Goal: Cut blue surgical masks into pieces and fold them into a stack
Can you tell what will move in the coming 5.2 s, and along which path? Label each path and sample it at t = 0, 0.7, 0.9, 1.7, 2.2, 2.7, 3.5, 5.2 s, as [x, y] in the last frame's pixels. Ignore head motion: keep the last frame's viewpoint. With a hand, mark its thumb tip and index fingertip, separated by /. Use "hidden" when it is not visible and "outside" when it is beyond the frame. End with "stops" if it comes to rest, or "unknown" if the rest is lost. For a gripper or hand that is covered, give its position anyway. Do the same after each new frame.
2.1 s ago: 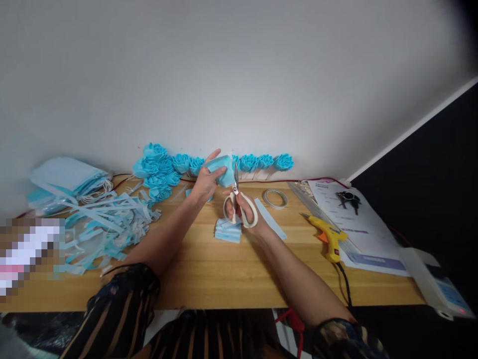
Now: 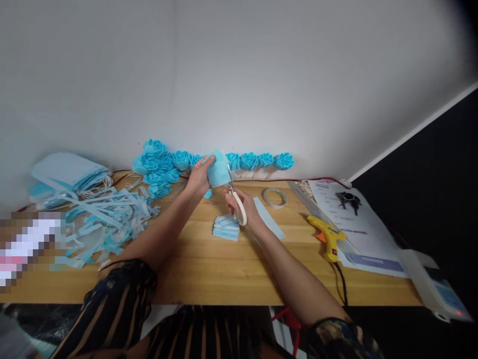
left hand: [216, 156]/[213, 156] [209, 156]/[210, 156] [218, 157]/[214, 153] [226, 164]/[217, 143] [224, 163]/[216, 143] [224, 162]/[219, 147] [219, 155]/[225, 162] unknown
right hand: [223, 195]/[223, 193] [233, 191]/[218, 197] [237, 188]/[222, 193] [235, 190]/[225, 192] [236, 190]/[224, 193] [235, 189]/[225, 191] [232, 191]/[223, 191] [241, 188]/[222, 195]

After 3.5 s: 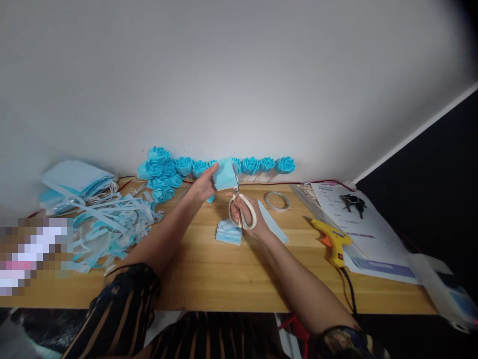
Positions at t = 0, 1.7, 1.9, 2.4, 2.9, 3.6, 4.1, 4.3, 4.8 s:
white-handled scissors: [240, 201] [241, 201] [241, 200] [241, 200] [239, 203] [250, 193] [281, 212] [280, 230] [283, 235]
blue mask piece: [225, 175] hidden [224, 172] [222, 173] [222, 173] [227, 179] [221, 167] [216, 176] [200, 203]
right hand: [234, 194]/[225, 194] [242, 191]/[224, 198] [243, 190]/[225, 198] [244, 190]/[228, 198] [243, 191]/[227, 199] [258, 180]/[239, 187] [274, 212]/[276, 200] [283, 232]/[282, 220] [203, 216]/[205, 201]

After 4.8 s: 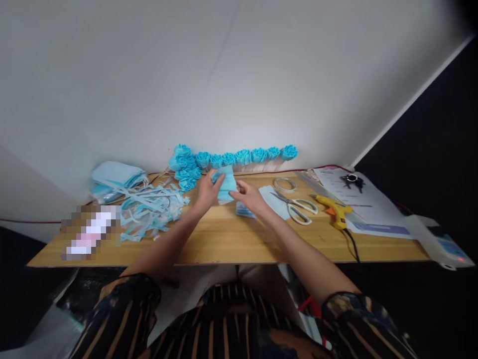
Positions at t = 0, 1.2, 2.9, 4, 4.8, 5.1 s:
blue mask piece: [225, 183] [238, 177] [226, 185] [227, 180] stops
blue mask piece: hidden [233, 205] [233, 205] [234, 194] [238, 187] [238, 184]
left hand: [226, 176]/[222, 178] [229, 170]/[227, 176] [219, 184]/[219, 178] [237, 184]/[230, 191] [230, 179]/[226, 182] [227, 177]/[223, 180]
right hand: [229, 192]/[228, 183] [250, 170]/[253, 177] [232, 198]/[225, 198] [233, 191]/[231, 183] [240, 183]/[239, 179] [249, 177]/[248, 181]

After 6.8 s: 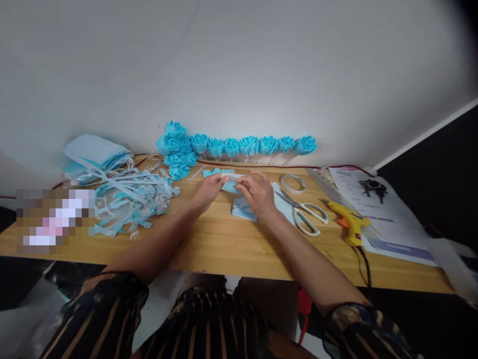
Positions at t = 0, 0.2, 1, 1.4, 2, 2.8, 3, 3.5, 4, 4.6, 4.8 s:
right hand: [235, 186]/[231, 184] [239, 180]/[236, 182] [242, 180]/[237, 177] [238, 182]/[239, 167] [243, 177]/[242, 181] [243, 184]/[241, 172] [245, 182]/[242, 169] [241, 181]/[240, 167] [242, 184]/[238, 169] [245, 178]/[244, 164] [238, 182]/[239, 165]

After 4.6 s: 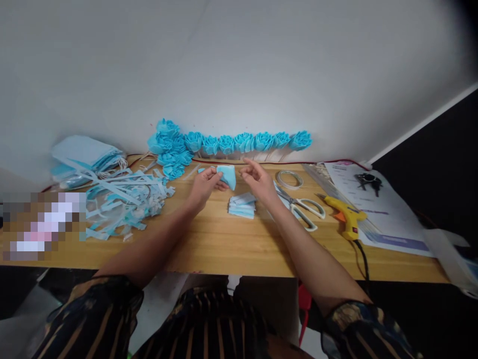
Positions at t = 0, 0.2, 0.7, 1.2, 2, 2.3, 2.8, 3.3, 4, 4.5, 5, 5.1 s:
blue mask piece: [226, 177] [233, 180] [234, 186] [241, 184] [233, 177] [229, 178] [232, 176] [230, 180] [233, 180] [241, 184] [240, 187] [239, 191]
left hand: [227, 171]/[222, 175] [234, 177]/[229, 181] [233, 181]/[231, 184] [234, 184]/[232, 190] [234, 178]/[225, 184] [229, 175]/[223, 180] [232, 178]/[226, 182] [235, 181]/[231, 179] [234, 183]/[228, 187] [237, 185]/[233, 189] stops
right hand: [241, 174]/[240, 160] [234, 179]/[234, 162] [233, 181]/[230, 171] [245, 170]/[244, 174] [234, 182]/[232, 168] [237, 183]/[232, 170] [232, 180]/[233, 179] [237, 173]/[237, 183] [231, 183]/[229, 170] [245, 170]/[244, 174] [242, 173]/[242, 176] [238, 176]/[237, 180]

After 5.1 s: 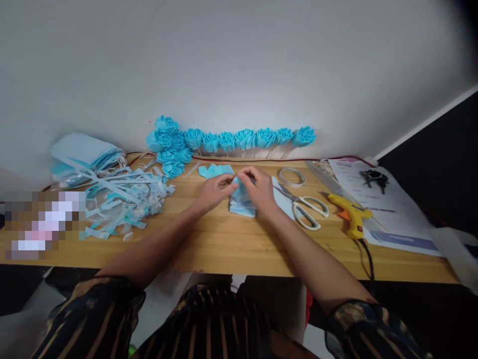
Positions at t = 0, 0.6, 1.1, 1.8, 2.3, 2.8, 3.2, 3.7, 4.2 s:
white-handled scissors: [302, 206] [302, 206] [302, 206] [300, 207] [318, 206] [271, 200] [255, 197] [247, 193] [242, 185]
blue mask piece: [240, 188] [234, 176] [226, 174] [216, 168] stops
left hand: [240, 185]/[237, 186] [233, 176]/[224, 185] [231, 176]/[228, 175] [220, 169]/[217, 166] [219, 169]/[214, 167] [217, 168]/[210, 168] [215, 167]/[209, 166] [215, 167]/[212, 166] [216, 166]/[214, 165]
right hand: [239, 174]/[238, 178] [236, 181]/[234, 160] [235, 183]/[230, 165] [301, 208]/[296, 197] [312, 205]/[309, 188] [278, 191]/[251, 197] [259, 190]/[241, 198] [253, 185]/[235, 194] [247, 177]/[230, 187]

